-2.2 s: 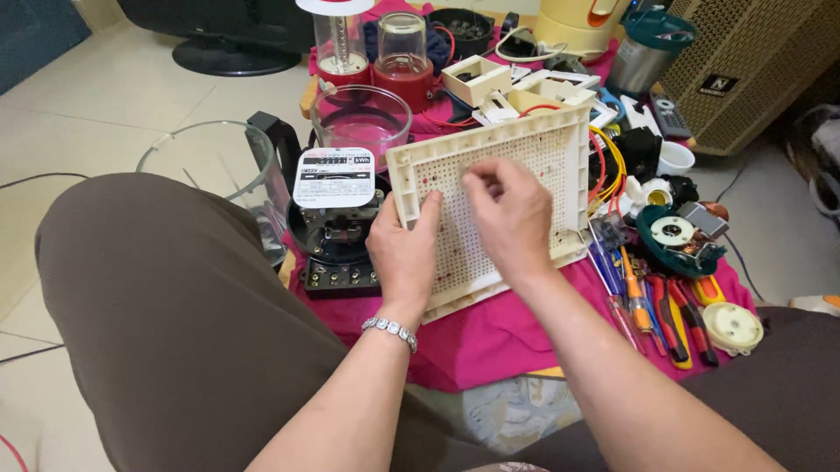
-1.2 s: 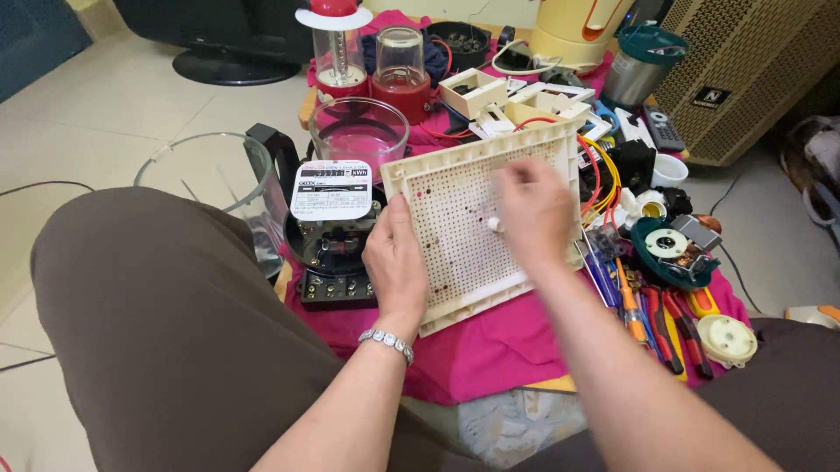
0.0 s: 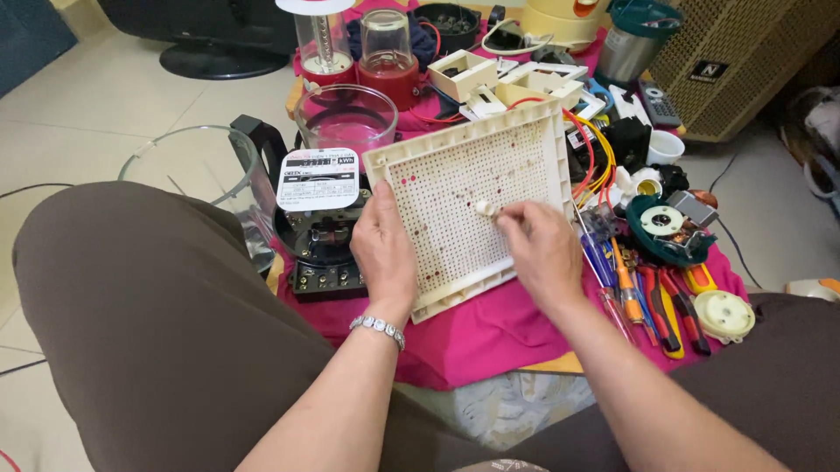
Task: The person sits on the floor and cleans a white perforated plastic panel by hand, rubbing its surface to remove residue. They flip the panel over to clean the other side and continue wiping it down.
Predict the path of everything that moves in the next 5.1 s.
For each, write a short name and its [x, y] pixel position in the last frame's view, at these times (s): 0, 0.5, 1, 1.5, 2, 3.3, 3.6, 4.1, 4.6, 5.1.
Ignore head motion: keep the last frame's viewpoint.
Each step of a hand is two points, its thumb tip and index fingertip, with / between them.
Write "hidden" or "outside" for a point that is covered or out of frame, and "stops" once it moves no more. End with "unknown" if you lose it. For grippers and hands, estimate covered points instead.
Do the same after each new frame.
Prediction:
small white cleaning wad: hidden hidden hidden hidden hidden hidden hidden [517, 186] [504, 219] [544, 210]
left hand: [378, 184]/[404, 195] [417, 185]/[411, 200] stops
right hand: [506, 221]/[504, 218] [515, 240]/[516, 235] [526, 242]/[524, 236] [530, 240]/[528, 237] [542, 245]/[540, 238] [502, 222]/[503, 219] [499, 180]/[503, 176] [519, 196]/[524, 193] [512, 229]/[516, 229] [553, 216]/[560, 217]

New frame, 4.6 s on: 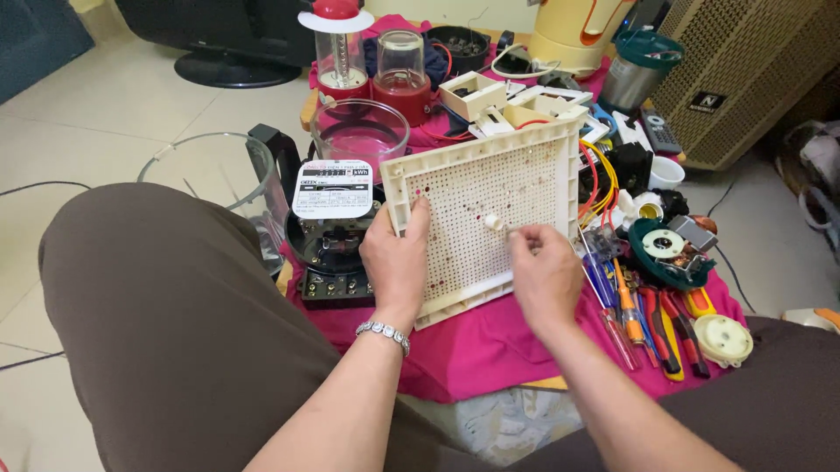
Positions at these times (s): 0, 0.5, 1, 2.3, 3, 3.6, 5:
small white cleaning wad: [508, 229] [547, 222] [547, 241] [558, 244] [569, 167] hidden [558, 244]
right hand: [515, 240]/[519, 240] [555, 228]/[562, 229] [552, 253]/[558, 252] [564, 255]/[573, 247] [569, 179]/[576, 177] [568, 154]/[575, 149] [566, 248]/[585, 240]

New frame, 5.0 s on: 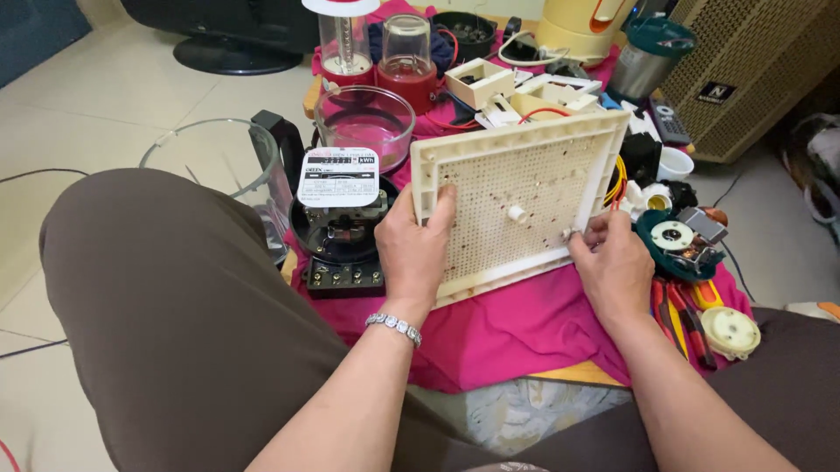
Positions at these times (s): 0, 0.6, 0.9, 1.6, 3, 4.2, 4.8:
white perforated plastic panel: [513, 208] [507, 208] [511, 209] [530, 207] [533, 212] [534, 212] [540, 213]
small white cleaning wad: [568, 235] [581, 182] [599, 163] [654, 104] [448, 149] hidden hidden
left hand: [452, 191]/[441, 196] [449, 193]/[440, 203] [449, 193]/[442, 204] [466, 199]/[449, 187] [469, 183]/[457, 174] [470, 195]/[455, 183] [472, 196]/[458, 179]
right hand: [576, 239]/[596, 231] [591, 188]/[594, 185] [610, 144]/[613, 140] [673, 108]/[672, 107] [448, 161]/[454, 155] [460, 151]/[467, 165] [465, 150]/[470, 160]

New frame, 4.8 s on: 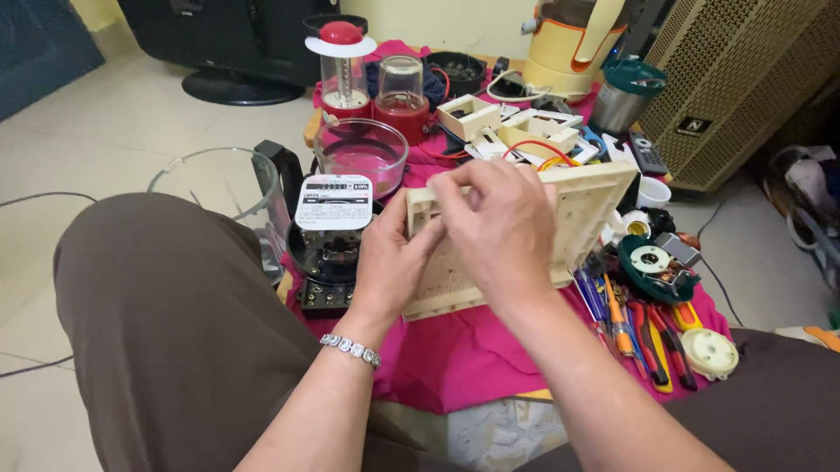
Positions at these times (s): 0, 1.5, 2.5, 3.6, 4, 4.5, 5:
white perforated plastic panel: [513, 239] [516, 201] [498, 228] [503, 234] stops
left hand: [450, 224]/[437, 207] [419, 212]/[417, 203] [450, 212]/[450, 185] [454, 219]/[453, 194] [454, 217]/[449, 187] [451, 221]/[451, 195] [452, 222]/[452, 197]
right hand: [440, 181]/[445, 190] [660, 180]/[649, 183] [523, 116]/[526, 128] [548, 125]/[546, 134] [515, 119]/[518, 136] [439, 132]/[441, 142] [499, 127]/[499, 140]

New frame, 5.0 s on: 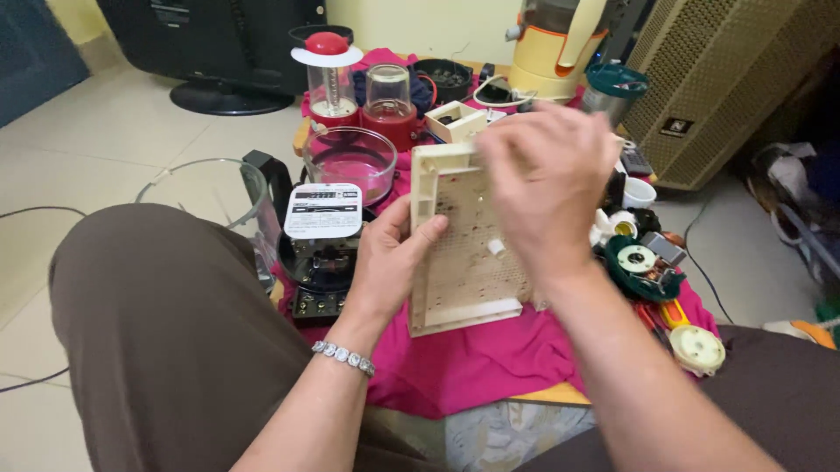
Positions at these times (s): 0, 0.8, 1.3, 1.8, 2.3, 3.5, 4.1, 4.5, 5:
small white cleaning wad: hidden hidden [592, 147] [553, 158] [511, 169] [505, 160] [504, 162] [439, 165] [431, 208]
left hand: [441, 227]/[441, 202] [441, 224]/[443, 202] [442, 218]/[446, 194] [449, 219]/[441, 184] [449, 221]/[442, 185] [450, 219]/[442, 185] [448, 219]/[440, 187] stops
right hand: [484, 134]/[485, 147] [448, 147]/[452, 148] [604, 144]/[608, 140] [504, 159]/[509, 159] [517, 175]/[516, 166] [506, 169]/[507, 159] [510, 166]/[512, 166] [441, 176]/[443, 175] [435, 207]/[435, 204]

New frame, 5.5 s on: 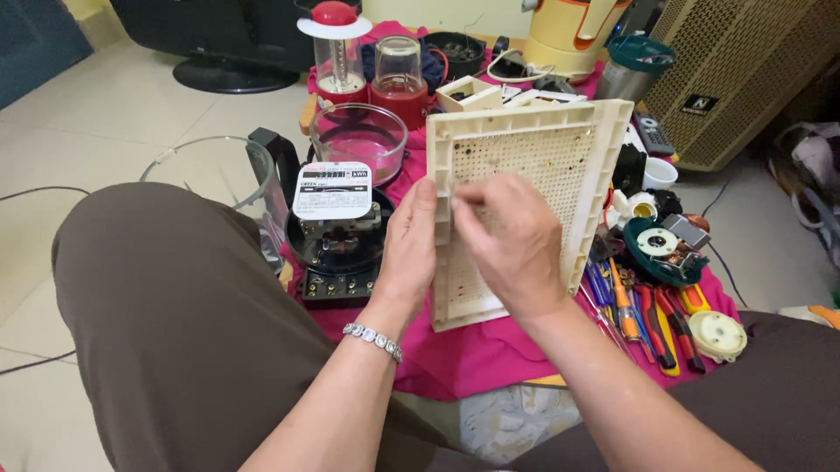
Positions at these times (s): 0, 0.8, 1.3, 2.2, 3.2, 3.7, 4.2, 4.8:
small white cleaning wad: [451, 203] [450, 229] hidden hidden hidden hidden [458, 181] [473, 205]
left hand: [427, 187]/[450, 174] [433, 183]/[449, 163] [449, 190]/[448, 165] [456, 188]/[454, 161] [458, 194]/[456, 167] [459, 196]/[459, 169] [455, 193]/[456, 169] [449, 192]/[455, 170]
right hand: [456, 201]/[457, 196] [460, 237]/[454, 229] [460, 287]/[458, 281] [455, 328]/[459, 324] [551, 140]/[554, 136] [514, 145]/[515, 141] [467, 172]/[468, 167] [475, 209]/[477, 202]

